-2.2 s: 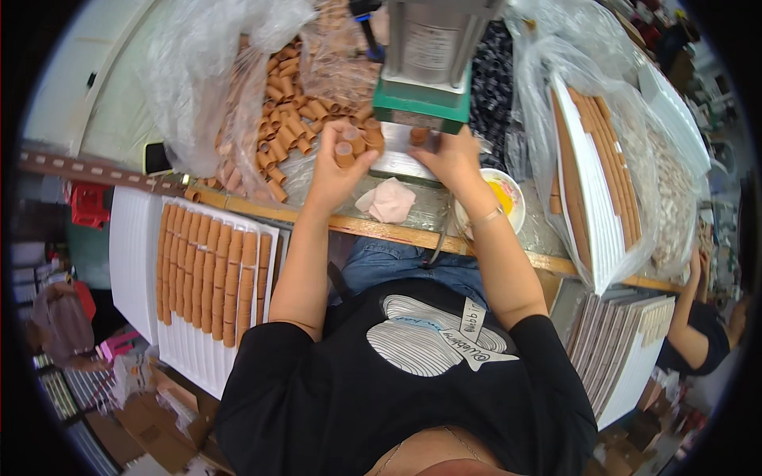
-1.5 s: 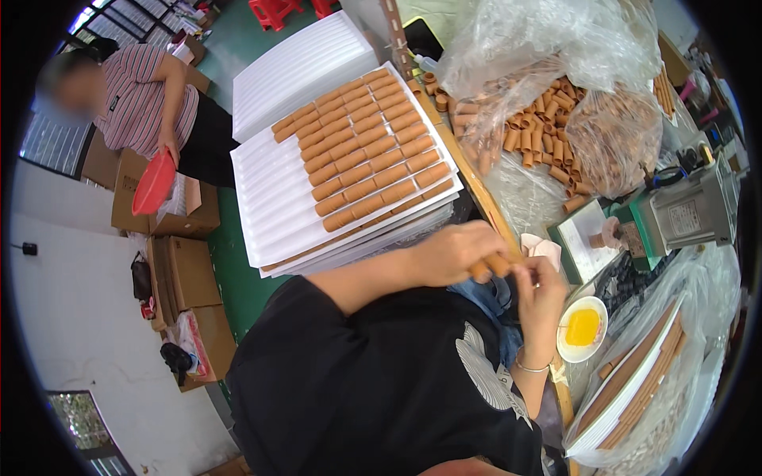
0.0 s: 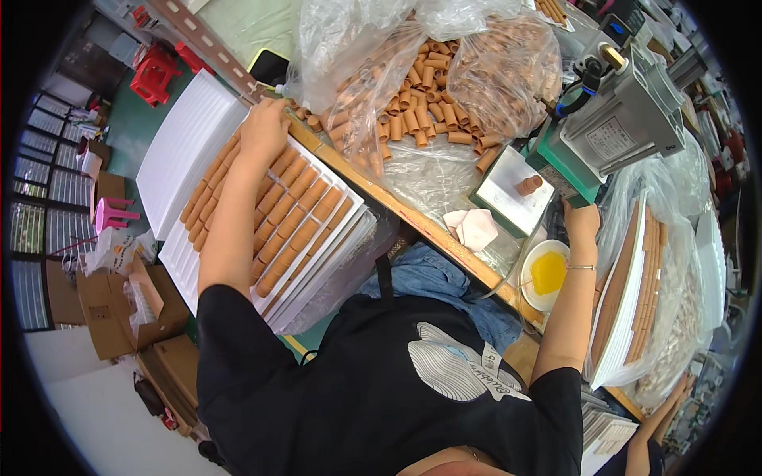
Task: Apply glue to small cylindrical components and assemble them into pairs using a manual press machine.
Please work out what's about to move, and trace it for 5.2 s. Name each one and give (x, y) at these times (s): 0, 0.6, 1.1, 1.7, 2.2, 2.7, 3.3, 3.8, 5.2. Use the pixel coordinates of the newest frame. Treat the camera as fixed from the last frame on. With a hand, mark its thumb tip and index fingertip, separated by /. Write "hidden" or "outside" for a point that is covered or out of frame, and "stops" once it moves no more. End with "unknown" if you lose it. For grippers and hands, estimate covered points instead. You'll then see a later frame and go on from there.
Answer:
red plastic basket: outside outside outside outside outside outside (704, 240) (689, 232) (501, 257)
tan tube sleeve: hidden hidden (488, 202) (533, 251) (511, 229) (481, 201) (453, 216) (456, 209) (456, 209)
black plastic insert: hidden hidden (559, 264) (560, 266) (529, 231) (491, 193) (466, 221) (471, 217) (471, 217)
left hand: (286, 117)/(285, 106) (399, 125)/(410, 117) (481, 213)/(496, 197) (529, 264)/(540, 254) (516, 236)/(522, 227) (482, 211)/(489, 199) (459, 229)/(459, 213) (292, 119)/(289, 101) (303, 103)/(303, 95)
right hand: (573, 199)/(575, 195) (570, 201)/(577, 197) (562, 270)/(567, 266) (548, 277)/(557, 275) (635, 331)/(653, 333) (682, 352)/(678, 362) (670, 261)/(696, 254) (674, 263)/(695, 256) (550, 312)/(551, 286)

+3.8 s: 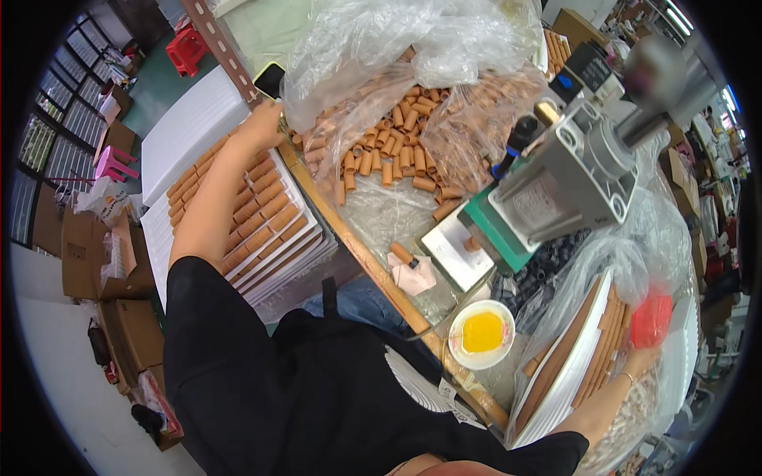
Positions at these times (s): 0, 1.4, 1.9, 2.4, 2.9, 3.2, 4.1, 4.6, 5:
red plastic basket: (651, 319) (418, 304) (375, 253) (362, 263) (598, 416) (689, 358) (660, 302) stops
bunch of tan tubes: hidden hidden hidden (370, 308) (560, 400) (668, 340) hidden hidden hidden
left hand: (283, 133)/(286, 115) (300, 120)/(303, 112) (250, 92)/(255, 82) (347, 328)/(385, 309) (395, 313)/(407, 304) (373, 320)/(398, 308) (370, 255)/(376, 243) (319, 103)/(314, 101) (309, 105)/(292, 93)
right hand: (638, 347)/(662, 343) (468, 371)/(477, 346) (406, 311)/(412, 292) (412, 332)/(418, 305) (576, 460)/(580, 448) (667, 378)/(667, 370) (652, 316)/(651, 312) (701, 385)/(703, 370) (540, 441)/(543, 432)

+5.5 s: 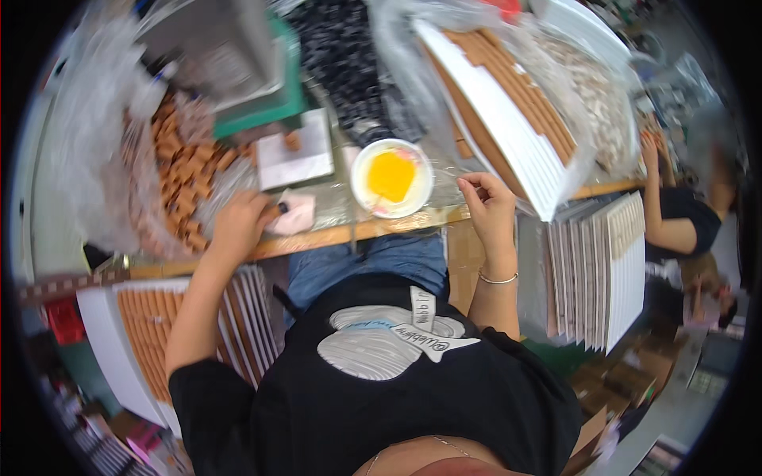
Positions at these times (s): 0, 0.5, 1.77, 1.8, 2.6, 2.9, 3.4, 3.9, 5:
assembled tan tube: (292, 140) (292, 140) (292, 140) (296, 139) hidden hidden hidden hidden (339, 200)
black plastic insert: (283, 207) (274, 193) hidden hidden hidden hidden hidden hidden hidden
tan capped tube: hidden hidden (336, 146) (322, 145) (298, 136) stops
left hand: (271, 215)/(269, 204) (275, 213)/(274, 196) (298, 156)/(278, 140) (298, 153)/(281, 138) (337, 236)/(313, 210) (338, 229)/(311, 216) (209, 168)/(204, 154) (222, 175)/(218, 159) (330, 170)/(340, 159)
right hand: (465, 186)/(466, 184) (543, 134)/(549, 131) (335, 169)/(342, 150) (323, 161)/(331, 141) (337, 223)/(338, 206) (323, 215)/(347, 203) (381, 128)/(382, 120) (365, 127)/(359, 119) (378, 183)/(382, 176)

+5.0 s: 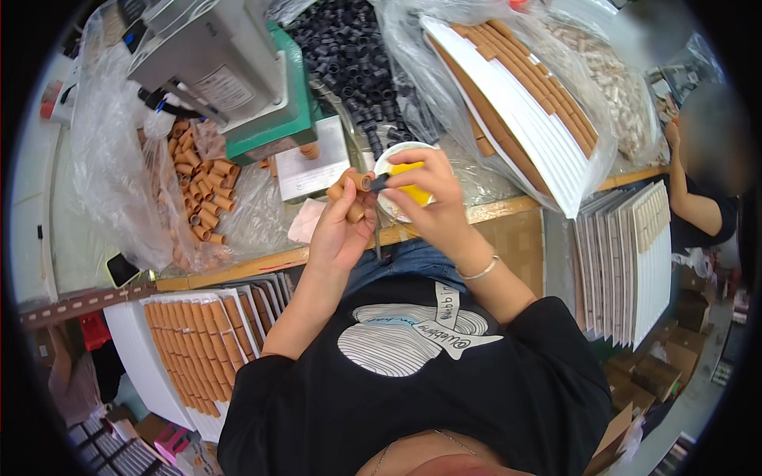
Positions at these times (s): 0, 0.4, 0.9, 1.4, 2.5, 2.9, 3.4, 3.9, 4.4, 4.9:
assembled tan tube: (355, 212) hidden hidden hidden (254, 192) hidden hidden hidden (322, 214) (338, 212)
tan capped tube: (310, 150) (310, 150) (310, 150) (310, 150) (269, 176) (334, 240) (334, 226) (335, 213) (336, 200) (351, 201)
tan tube sleeve: (361, 182) (369, 199) (365, 209) (340, 191) hidden hidden hidden hidden hidden hidden
black plastic insert: (380, 182) (372, 188) (369, 197) (354, 197) hidden hidden hidden hidden hidden hidden
tan capped tube: hidden hidden (586, 151) (548, 151) (313, 149) (305, 151) stops
left hand: (344, 181)/(354, 169) (350, 186)/(364, 175) (349, 193)/(359, 182) (334, 193)/(340, 178) (269, 175)/(271, 166) (358, 243)/(370, 231) (266, 198)/(252, 186) (214, 193)/(206, 178) (352, 209)/(346, 192) (368, 209)/(363, 195)
right hand: (393, 192)/(396, 185) (535, 148)/(540, 139) (577, 156)/(589, 151) (554, 154)/(533, 139) (320, 161)/(327, 131) (362, 232)/(354, 212) (388, 173)/(387, 156) (374, 122)/(380, 119) (402, 184)/(406, 179) (394, 194)/(401, 187)

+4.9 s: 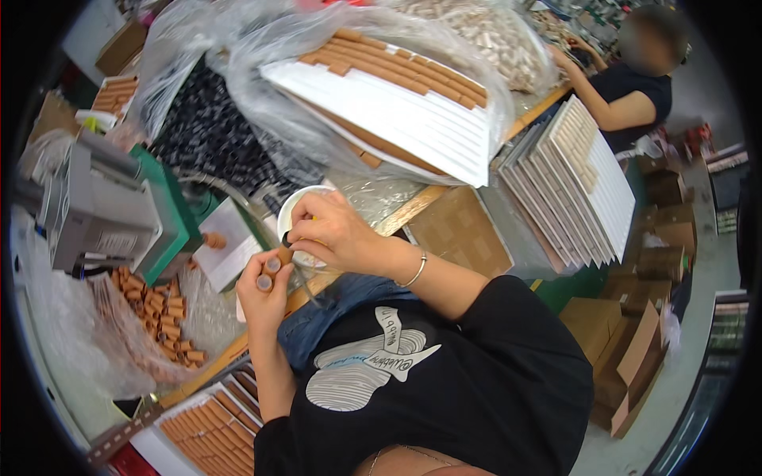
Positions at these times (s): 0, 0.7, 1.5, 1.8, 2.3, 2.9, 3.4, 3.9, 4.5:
assembled tan tube: (264, 282) (264, 279) (253, 305) (235, 304) (208, 303) (237, 435) outside outside outside
tan capped tube: (273, 267) (272, 262) (255, 290) (207, 273) (208, 289) (232, 427) outside outside outside
tan capped tube: (214, 240) (214, 240) (214, 240) (214, 240) (212, 276) (261, 312) outside outside outside
tan tube sleeve: (283, 255) (288, 251) (268, 278) hidden hidden hidden hidden hidden hidden
tan capped tube: hidden (481, 95) (275, 270) (265, 258) (216, 239) stops
left hand: (289, 267)/(280, 257) (292, 263)/(283, 253) (269, 293)/(259, 277) (245, 262)/(218, 252) (213, 287)/(205, 268) (289, 311)/(258, 299) outside outside outside
right hand: (299, 249)/(302, 240) (473, 103)/(479, 99) (290, 257)/(276, 255) (279, 265)/(273, 250) (239, 244)/(231, 207) (281, 290)/(276, 282) (274, 343)/(262, 335) (257, 140)/(263, 140) (255, 145)/(252, 131)

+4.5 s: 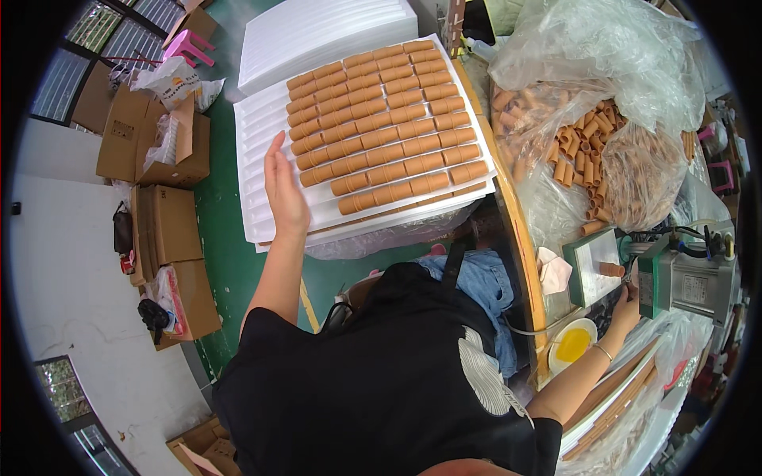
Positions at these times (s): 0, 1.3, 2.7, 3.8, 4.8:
tan tube sleeve: hidden (573, 288) (572, 334) (586, 327) (583, 304)
black plastic insert: hidden (578, 356) (589, 365) (583, 343) (582, 323)
tan capped tube: hidden hidden hidden (589, 363) (575, 327)
left hand: (282, 153)/(283, 132) (582, 287)/(586, 283) (574, 329)/(577, 331) (588, 321)/(594, 314) (579, 306)/(588, 293)
right hand: (625, 291)/(633, 289) (575, 361)/(580, 358) (578, 372)/(585, 376) (576, 359)/(614, 354) (563, 325)/(602, 312)

